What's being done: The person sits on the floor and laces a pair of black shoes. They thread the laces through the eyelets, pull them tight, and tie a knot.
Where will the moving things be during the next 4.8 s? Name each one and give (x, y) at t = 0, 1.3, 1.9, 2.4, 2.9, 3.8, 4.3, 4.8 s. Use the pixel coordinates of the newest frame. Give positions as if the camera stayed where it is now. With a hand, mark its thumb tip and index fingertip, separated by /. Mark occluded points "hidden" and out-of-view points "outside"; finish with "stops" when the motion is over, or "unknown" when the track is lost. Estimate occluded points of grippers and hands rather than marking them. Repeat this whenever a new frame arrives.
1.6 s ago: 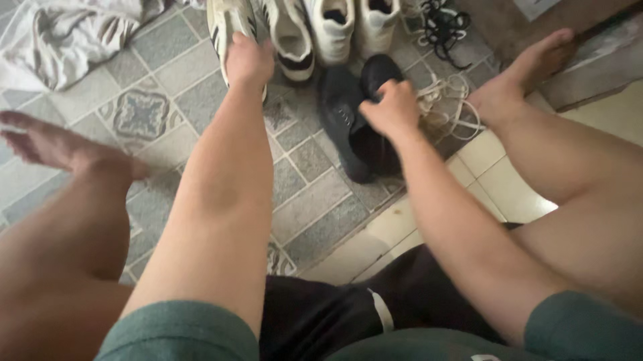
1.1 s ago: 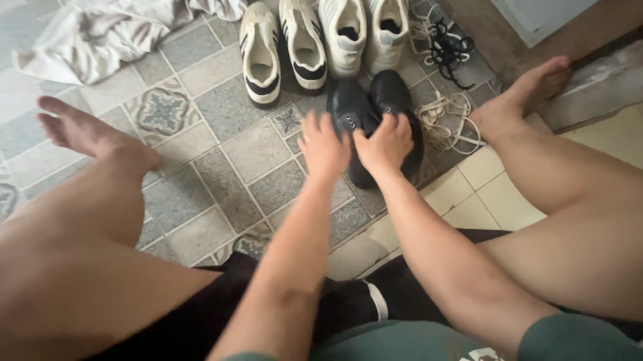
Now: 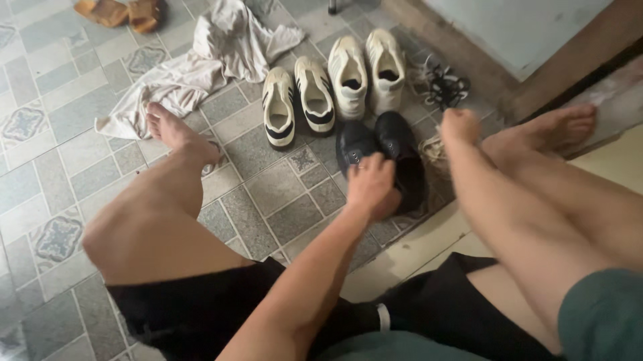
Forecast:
black shoe: (358, 160) (340, 168) (288, 186) stops
black shoe: (401, 160) (364, 164) (337, 185) stops
black shoelace: (447, 95) (454, 136) (369, 193) (251, 166) (361, 129) (380, 174) (387, 184) (385, 196)
left hand: (393, 191)/(389, 166) (367, 206)/(363, 196) (364, 185)/(357, 166) (180, 129)/(166, 113) (340, 127)/(327, 134) (341, 168)/(340, 166) (353, 173)/(346, 180) (353, 177)/(349, 171)
right hand: (452, 109)/(453, 114) (489, 51)/(479, 56) (356, 176)/(359, 175) (413, 150)/(417, 146) (388, 124)/(380, 129) (350, 161)/(355, 163) (356, 176)/(356, 176) (361, 173)/(362, 176)

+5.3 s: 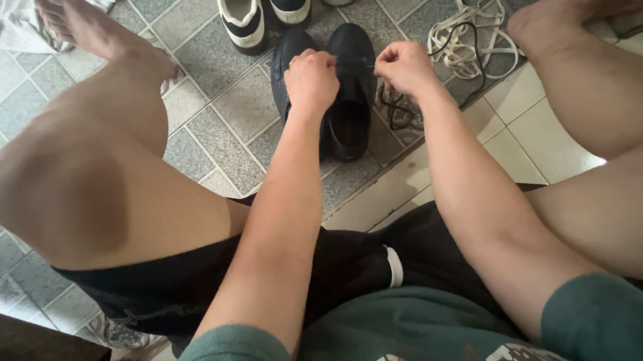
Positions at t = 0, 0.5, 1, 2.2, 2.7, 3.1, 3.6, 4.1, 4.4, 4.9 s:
black shoelace: (412, 95) (405, 68) (411, 68) (414, 67) (413, 67) (415, 66) (424, 64) (395, 84) (409, 54) (396, 66)
left hand: (330, 68)/(333, 65) (332, 68)/(336, 60) (323, 65)/(323, 62) (324, 80)/(325, 72) (322, 81)/(328, 75) (328, 76)/(333, 66) (364, 107)/(366, 123) (371, 183)/(375, 187) (373, 194)/(366, 194) (418, 94)/(405, 76)
right hand: (377, 68)/(378, 67) (340, 61)/(340, 50) (352, 50)/(353, 47) (341, 89)/(344, 80) (341, 90)/(344, 80) (341, 88)/(348, 84) (388, 121)/(381, 121) (402, 89)/(401, 79) (455, 61)/(463, 60) (407, 8)/(406, 28)

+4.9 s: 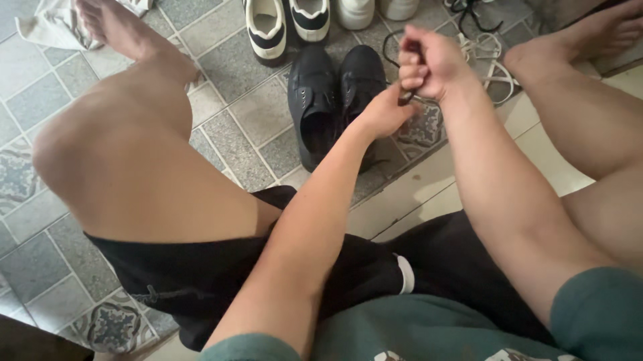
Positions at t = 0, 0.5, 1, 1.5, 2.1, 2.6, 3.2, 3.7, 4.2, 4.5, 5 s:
black shoe: (362, 98) (362, 98) (358, 104) (356, 109) (353, 107) (357, 104) (372, 101) (367, 114) stops
black shoelace: (402, 80) (372, 86) (383, 74) (385, 85) (381, 84) (384, 80) (366, 101) (360, 75) (420, 28) (415, 42) (423, 23)
left hand: (422, 105)/(410, 89) (370, 50)/(379, 66) (355, 93)/(354, 87) (362, 103)/(365, 93) (365, 99)/(367, 91) (374, 88)/(362, 84) (371, 123)/(341, 119) (366, 79)/(361, 101) (421, 10)/(405, 15) outside outside
right hand: (413, 30)/(412, 47) (380, 89)/(373, 90) (377, 82)/(380, 80) (377, 91)/(383, 93) (377, 90)/(384, 94) (377, 86)/(376, 93) (372, 76)/(368, 83) (373, 86)/(362, 72) (419, 32)/(402, 26) outside outside

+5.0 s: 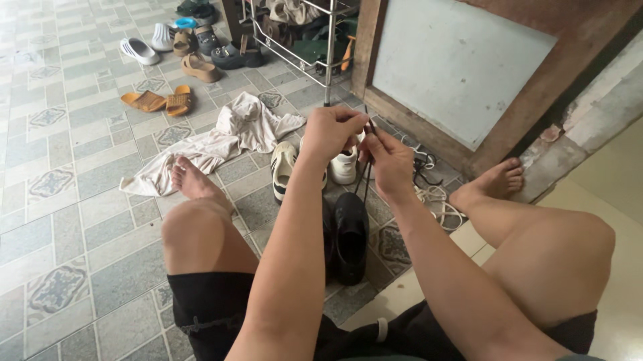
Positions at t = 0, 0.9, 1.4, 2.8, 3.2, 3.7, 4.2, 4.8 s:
black shoelace: (366, 165) (371, 161) (370, 152) (342, 264) (357, 234) (349, 237) (353, 245) (362, 227)
left hand: (364, 118)/(364, 119) (381, 111)/(376, 100) (391, 87)/(384, 88) (359, 229)/(368, 237) (374, 253)/(368, 252) (353, 214)/(352, 210) (352, 222)/(350, 224) (347, 204)/(344, 208)
right hand: (369, 136)/(362, 129) (379, 118)/(367, 120) (381, 103)/(372, 111) (362, 229)/(347, 233) (356, 222)/(357, 228) (350, 229)/(356, 238) (350, 239)/(355, 250) (368, 188)/(376, 197)

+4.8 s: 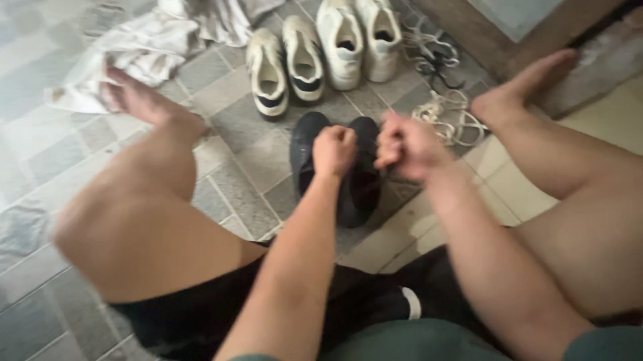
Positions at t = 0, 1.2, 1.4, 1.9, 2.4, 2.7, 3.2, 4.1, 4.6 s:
black shoe: (361, 170) (367, 199) (367, 199) (367, 199) (367, 199) (367, 199) (356, 161) (357, 161) (347, 156)
black shoelace: (372, 165) (383, 71) (395, 55) (392, 41) (387, 48) (386, 52) (385, 63) (384, 79) (374, 73)
left hand: (351, 132)/(347, 136) outside outside outside outside outside unknown
right hand: (385, 119)/(396, 131) outside outside outside outside outside (363, 165)/(385, 150) (369, 150)/(369, 148) (361, 135)/(358, 133)

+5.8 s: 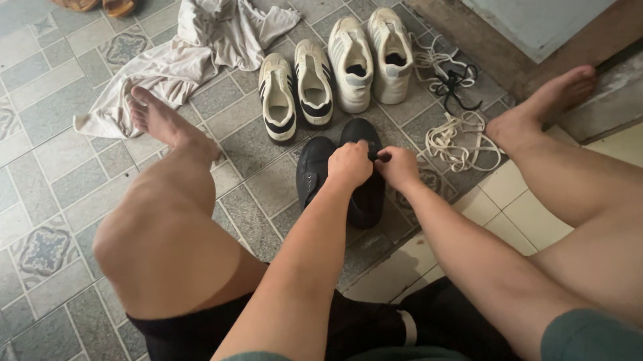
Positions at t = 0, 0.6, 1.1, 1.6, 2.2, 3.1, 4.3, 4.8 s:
black shoelace: (375, 155) (381, 157) (382, 160) (375, 189) (404, 225) (385, 252) (354, 158) (379, 120)
left hand: (366, 160)/(364, 155) (370, 159)/(370, 159) (374, 166)/(373, 162) (387, 168)/(402, 175) (352, 182)/(348, 156) (354, 166)/(352, 146) (369, 166)/(371, 157) (353, 169)/(348, 168)
right hand: (375, 162)/(379, 154) (376, 161)/(378, 154) (377, 161)/(379, 155) (378, 169)/(353, 182) (361, 193)/(373, 207) (359, 204)/(369, 217) (361, 165)/(353, 169) unknown

